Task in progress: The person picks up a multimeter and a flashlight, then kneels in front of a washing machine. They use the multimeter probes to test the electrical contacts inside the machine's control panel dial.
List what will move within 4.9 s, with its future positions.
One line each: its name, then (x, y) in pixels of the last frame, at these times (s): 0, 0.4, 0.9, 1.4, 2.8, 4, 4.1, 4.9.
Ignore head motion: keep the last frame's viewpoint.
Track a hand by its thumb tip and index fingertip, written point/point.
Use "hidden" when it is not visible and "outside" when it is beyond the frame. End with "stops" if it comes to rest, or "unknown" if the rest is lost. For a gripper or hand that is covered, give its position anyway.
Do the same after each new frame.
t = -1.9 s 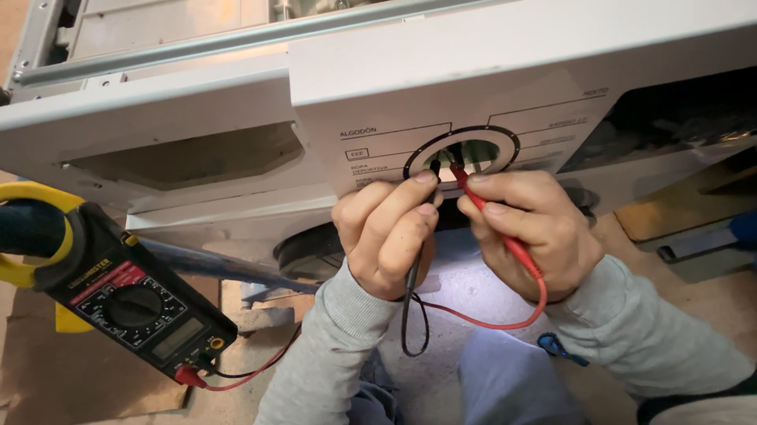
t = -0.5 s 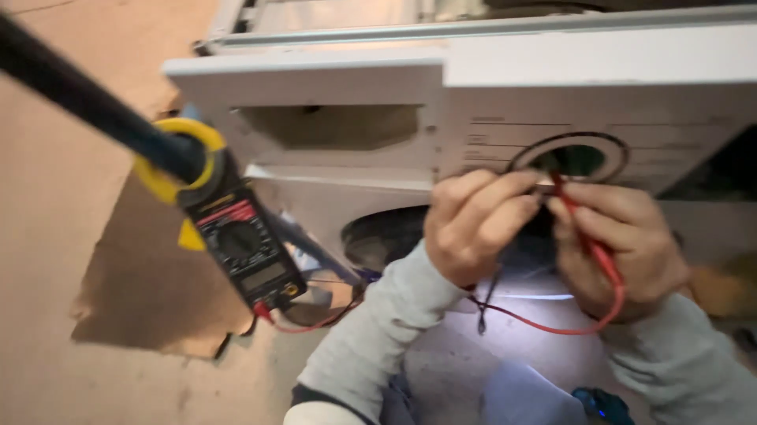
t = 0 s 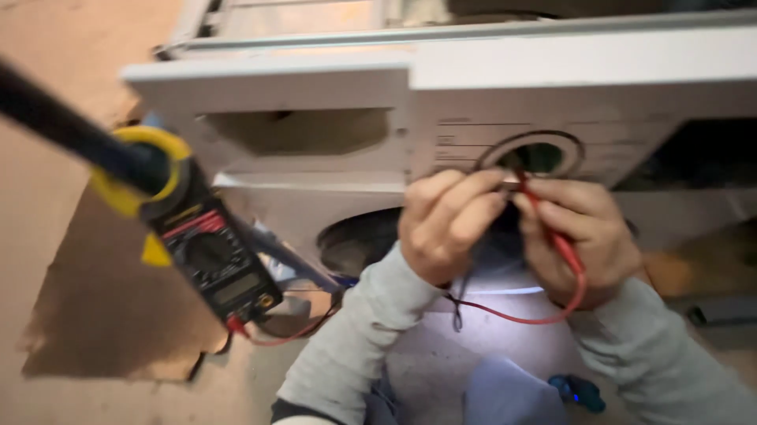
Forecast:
black multimeter probe: (479, 240) (483, 221) (482, 221) (484, 221) (486, 224) (485, 222) (484, 220) (494, 225)
left hand: (495, 201)/(497, 195) (495, 191)/(494, 196) (493, 189)/(492, 198) (496, 190)/(496, 197) (495, 193)/(497, 201) (496, 193)/(496, 198) (494, 192)/(497, 198) (506, 191)/(506, 190)
right hand: (523, 195)/(553, 199) (518, 198)/(553, 201) (516, 198)/(556, 199) (521, 208)/(538, 209) (521, 207)/(542, 208) (517, 200)/(556, 202) stops

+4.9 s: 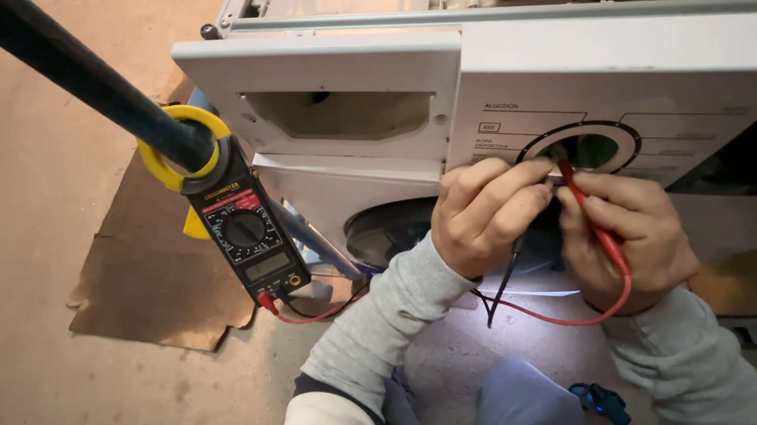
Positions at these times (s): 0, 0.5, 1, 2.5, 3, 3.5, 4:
black multimeter probe: (528, 222) (509, 217) (506, 214) (511, 219) (519, 219) stops
left hand: (542, 188)/(543, 187) (528, 186)/(524, 193) (522, 183)/(516, 193) (534, 187)/(530, 193) (535, 184)/(533, 197) (534, 187)/(538, 198) (525, 189)/(531, 196)
right hand: (562, 192)/(594, 197) (557, 200)/(585, 201) (555, 200)/(578, 201) (570, 199)/(592, 206) (568, 207)/(607, 206) (562, 205)/(590, 211) (565, 205)/(604, 206)

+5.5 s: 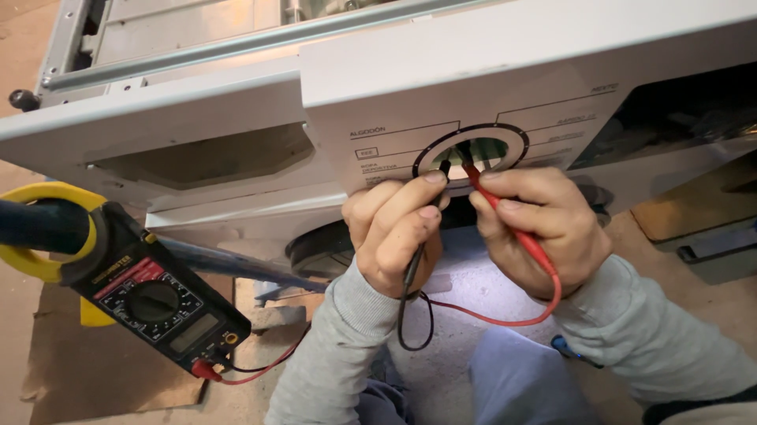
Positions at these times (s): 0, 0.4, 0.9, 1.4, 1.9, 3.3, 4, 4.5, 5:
red multimeter probe: (509, 221) (514, 221) (515, 220) (514, 219) (501, 226) (413, 184) (425, 178) (428, 180) (435, 178)
black multimeter probe: (425, 233) (429, 236) (427, 237) (426, 238) (525, 275) (572, 195) (522, 187) stops
left hand: (435, 194)/(424, 216) (439, 198)/(426, 219) (441, 196)/(426, 217) (443, 201)/(425, 219) (483, 241)/(512, 250) (436, 176)/(407, 180) (444, 178)/(415, 178) (446, 180)/(423, 180) (452, 176)/(435, 179)
right hand: (478, 205)/(498, 207) (481, 203)/(508, 206) (480, 204)/(506, 204) (476, 208)/(514, 208) (498, 246)/(529, 221) (533, 184)/(571, 170) (482, 173)/(520, 158) (481, 173)/(518, 157) (480, 167)/(515, 152)

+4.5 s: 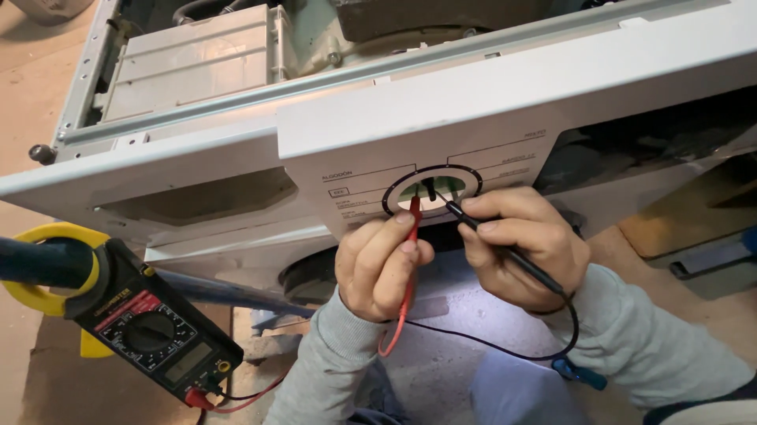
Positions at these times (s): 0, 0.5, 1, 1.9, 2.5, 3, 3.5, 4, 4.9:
red multimeter probe: (412, 241) (418, 239) (418, 241) (412, 252) (408, 265) (409, 256) stops
black multimeter probe: (502, 246) (499, 243) (479, 242) (471, 238) (473, 237) (475, 231) stops
left hand: (429, 238)/(406, 243) (435, 235)/(418, 243) (437, 236)/(415, 246) (430, 239)/(401, 261) (425, 237)/(401, 254) (432, 226)/(403, 242) (422, 221)/(403, 243) (422, 219)/(403, 240) (415, 218)/(400, 236)
right hand: (461, 231)/(494, 219) (460, 227)/(490, 216) (450, 230)/(464, 217) (444, 228)/(450, 214) (447, 223)/(453, 211) (447, 217)/(454, 207) (448, 217)/(455, 209) (445, 217)/(456, 208) (446, 214)/(459, 203)

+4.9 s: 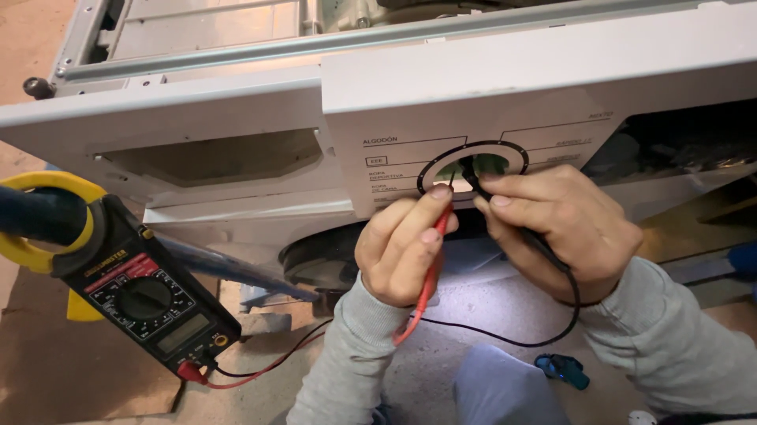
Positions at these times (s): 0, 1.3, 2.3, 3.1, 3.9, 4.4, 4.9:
red multimeter probe: (438, 242) (444, 230) (449, 234) stops
left hand: (444, 206)/(432, 225) (459, 196)/(445, 192) (463, 202)/(450, 191) stops
right hand: (484, 205)/(504, 194) (492, 204)/(507, 190) (494, 212)/(508, 200) (491, 210)/(507, 198) (490, 219)/(502, 200) stops

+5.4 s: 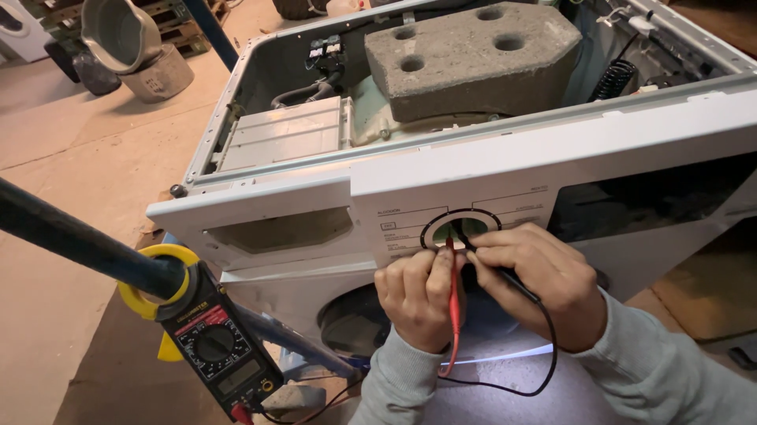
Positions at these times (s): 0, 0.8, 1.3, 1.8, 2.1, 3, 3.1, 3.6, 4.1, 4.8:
black multimeter probe: (498, 267) (502, 268) (501, 266) (500, 269) (519, 271) (501, 272) stops
right hand: (477, 269)/(485, 254) (480, 263)/(486, 250) (483, 263)/(487, 251) (479, 260)/(484, 249) (496, 260)/(494, 248) (478, 253)/(486, 249) (480, 254)/(487, 248) stops

